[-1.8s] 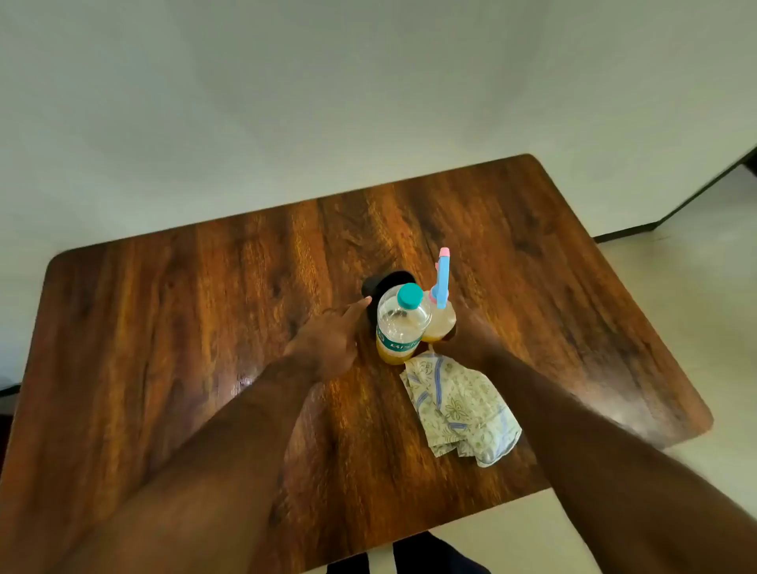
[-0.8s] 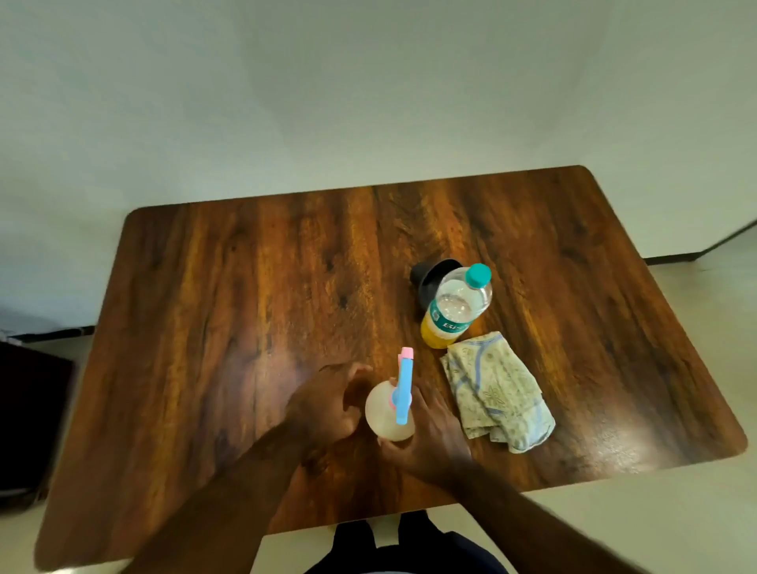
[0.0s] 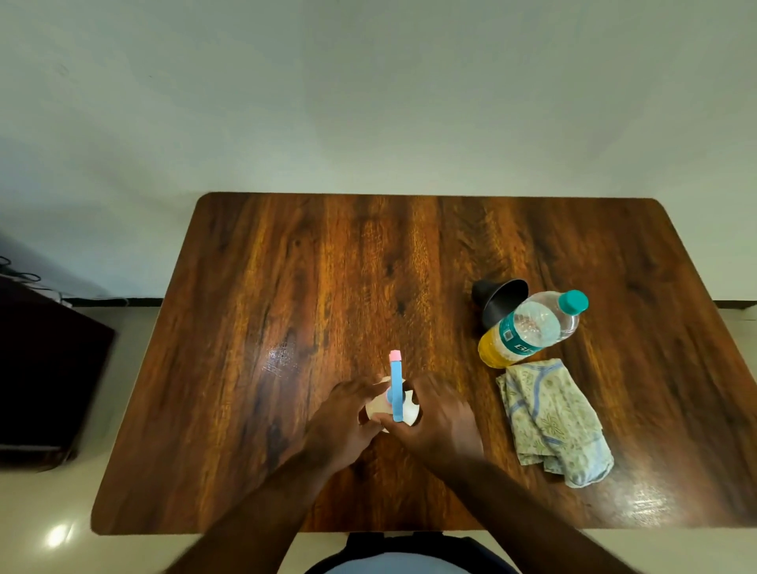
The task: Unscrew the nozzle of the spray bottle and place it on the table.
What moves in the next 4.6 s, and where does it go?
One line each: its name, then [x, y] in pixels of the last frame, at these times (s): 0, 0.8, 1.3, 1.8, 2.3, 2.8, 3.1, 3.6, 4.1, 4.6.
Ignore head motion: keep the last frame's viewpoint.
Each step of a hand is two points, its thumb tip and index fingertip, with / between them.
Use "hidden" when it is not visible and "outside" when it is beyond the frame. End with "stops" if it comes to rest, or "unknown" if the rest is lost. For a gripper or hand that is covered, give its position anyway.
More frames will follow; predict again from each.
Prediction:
blue and pink spray nozzle with tube: [396, 386] [386, 384] [384, 391] [379, 395] [384, 395] [404, 393] [467, 416] [587, 427] [484, 413] [469, 413]
right hand: [380, 413]/[405, 385] [377, 403]/[384, 345] [389, 404]/[390, 378] [380, 411]/[382, 372] [381, 410]/[398, 369] [395, 399]/[402, 371] [442, 434]/[461, 406] [552, 417]/[551, 422] [462, 395]/[457, 403] [476, 403]/[457, 436]

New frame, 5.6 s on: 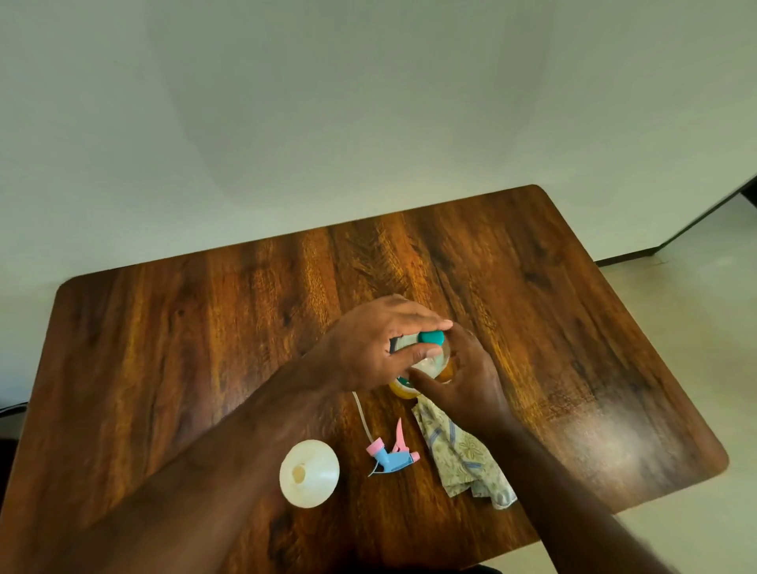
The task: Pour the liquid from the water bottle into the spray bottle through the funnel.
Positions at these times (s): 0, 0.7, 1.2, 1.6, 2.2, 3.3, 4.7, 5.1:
clear water bottle with teal label: [420, 361] [429, 364] [429, 365] [421, 391] [417, 361] [417, 358] [387, 508] [370, 530]
teal bottle cap: [431, 338] [427, 338] [434, 333] [439, 341] [336, 344] hidden [375, 354] [375, 354]
black funnel: [402, 322] [402, 322] [402, 322] [402, 322] [402, 322] [401, 317] [304, 454] [299, 452]
left hand: [432, 345]/[443, 311] [442, 353]/[420, 309] [455, 329]/[416, 307] [467, 352]/[443, 299] [333, 337]/[329, 334] [371, 310]/[367, 306] [246, 501]/[254, 475] [239, 496]/[247, 478]
right hand: [406, 369]/[430, 317] [407, 370]/[429, 325] [405, 371]/[430, 328] [408, 375]/[434, 328] [400, 367]/[428, 319] [395, 377]/[423, 321] [360, 556]/[386, 434] [334, 573]/[357, 453]

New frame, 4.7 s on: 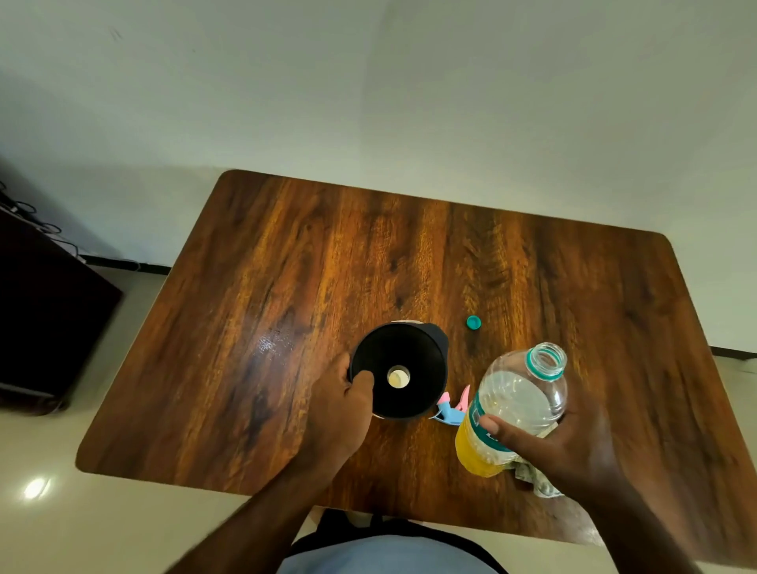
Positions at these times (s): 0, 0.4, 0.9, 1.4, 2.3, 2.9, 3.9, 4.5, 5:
clear water bottle with teal label: [509, 412] [493, 420] [482, 439] [490, 479] stops
black funnel: [400, 369] [394, 363] [389, 366] [377, 362] [371, 356] stops
left hand: [366, 375]/[373, 360] [361, 369]/[371, 359] [374, 374]/[376, 363] [375, 367]/[373, 362] [358, 362]/[376, 365] stops
right hand: [496, 426]/[511, 364] [472, 430]/[485, 367] [449, 435]/[467, 376] [426, 453]/[461, 380] [419, 449]/[457, 379] [417, 447]/[452, 389] [418, 445]/[450, 395] [419, 444]/[451, 389] [421, 444]/[451, 398]

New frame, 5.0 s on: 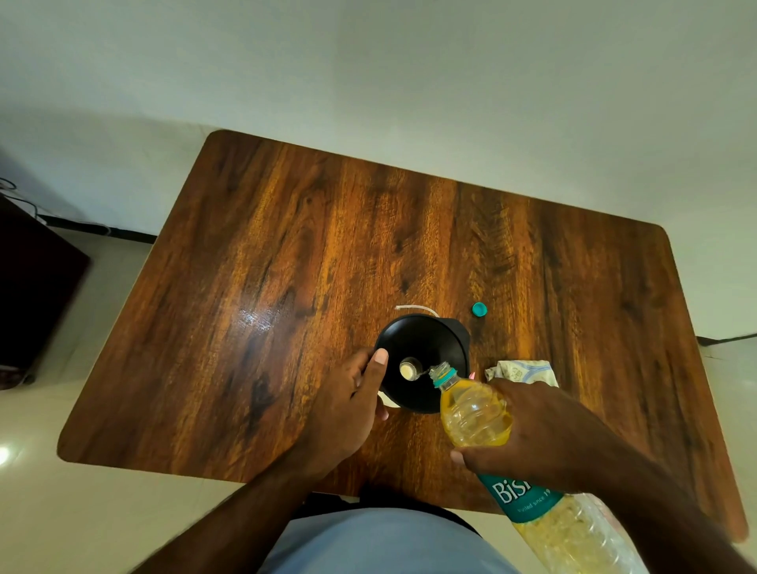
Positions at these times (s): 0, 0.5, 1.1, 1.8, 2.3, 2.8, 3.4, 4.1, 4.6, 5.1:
clear water bottle with teal label: [522, 477] [522, 478] [523, 482] [524, 487] [525, 488] [519, 485] [513, 446] [534, 312] stops
left hand: [381, 355]/[399, 359] [381, 355]/[399, 360] [380, 356]/[397, 362] [381, 355]/[399, 359] [380, 355]/[398, 360] [381, 356]/[398, 362] [386, 357]/[400, 365] [390, 350]/[394, 357] [395, 353]/[395, 357] [382, 349]/[384, 349]
right hand: [455, 447]/[476, 395] [455, 448]/[476, 398] [454, 452]/[476, 402] [456, 455]/[480, 409] [457, 455]/[480, 408] [454, 454]/[476, 401] [477, 431]/[492, 362] [521, 304]/[573, 288] [521, 299]/[575, 288] [479, 360]/[472, 358]

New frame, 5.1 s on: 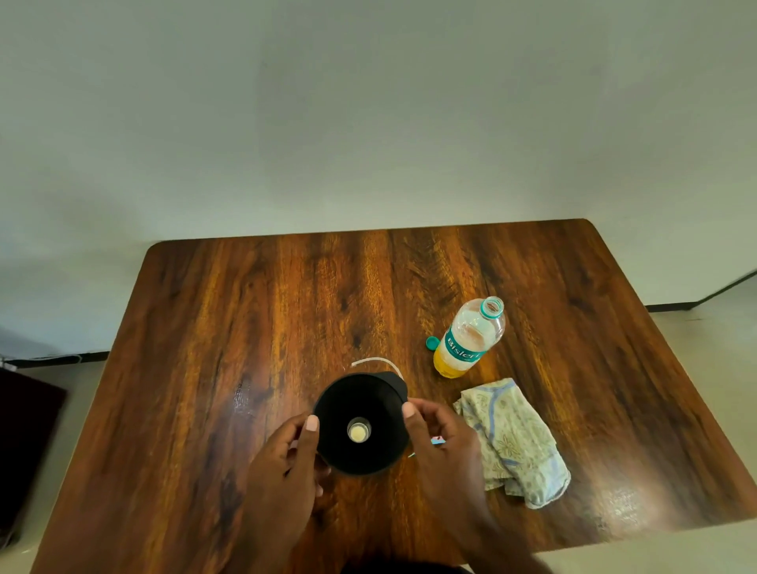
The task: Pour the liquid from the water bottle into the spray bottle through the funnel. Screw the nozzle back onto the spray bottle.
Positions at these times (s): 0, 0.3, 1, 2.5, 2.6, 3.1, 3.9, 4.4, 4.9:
white spray bottle body: [357, 433] [357, 433] [357, 433] [357, 433] [357, 433] [347, 444] [345, 447] [342, 449] [341, 453]
blue and pink spray nozzle with tube: [435, 441] [435, 441] [435, 441] [435, 441] [420, 441] [407, 466] outside [340, 536] [340, 429]
black funnel: [360, 424] [359, 421] [433, 211] [444, 295] stops
left hand: [313, 422]/[323, 419] [311, 422]/[318, 414] [375, 208]/[380, 182] [313, 423]/[323, 397] [322, 447]/[333, 414] [337, 457]/[339, 419] [348, 457]/[347, 416] [348, 466]/[350, 415] [358, 450]/[348, 409]
right hand: [410, 407]/[406, 405] [411, 409]/[406, 398] [492, 202]/[495, 196] [443, 425]/[444, 406] [418, 452]/[420, 416] [400, 484]/[406, 445] outside [346, 565]/[348, 509] [347, 434]/[348, 419]

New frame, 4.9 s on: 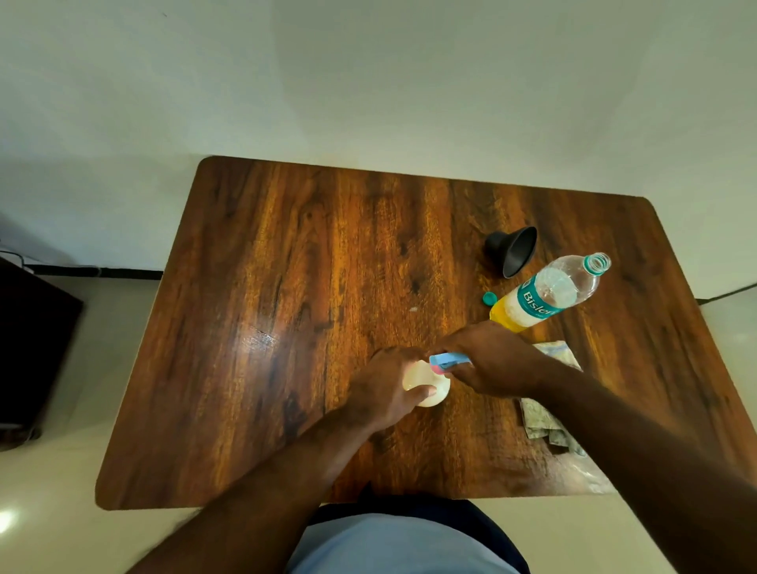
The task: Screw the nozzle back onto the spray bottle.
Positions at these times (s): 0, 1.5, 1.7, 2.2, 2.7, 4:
blue and pink spray nozzle with tube: [447, 360] [434, 363] [437, 363] [444, 363] [446, 375] [437, 356]
left hand: [433, 385]/[420, 347] [431, 388]/[426, 353] [432, 386]/[426, 352] [434, 390]/[428, 348] [435, 389]/[428, 351] [443, 405]/[401, 355]
right hand: [438, 367]/[432, 354] [417, 368]/[440, 351] [431, 378]/[445, 354] [430, 357]/[459, 356] [423, 352]/[455, 355] [462, 379]/[428, 374]

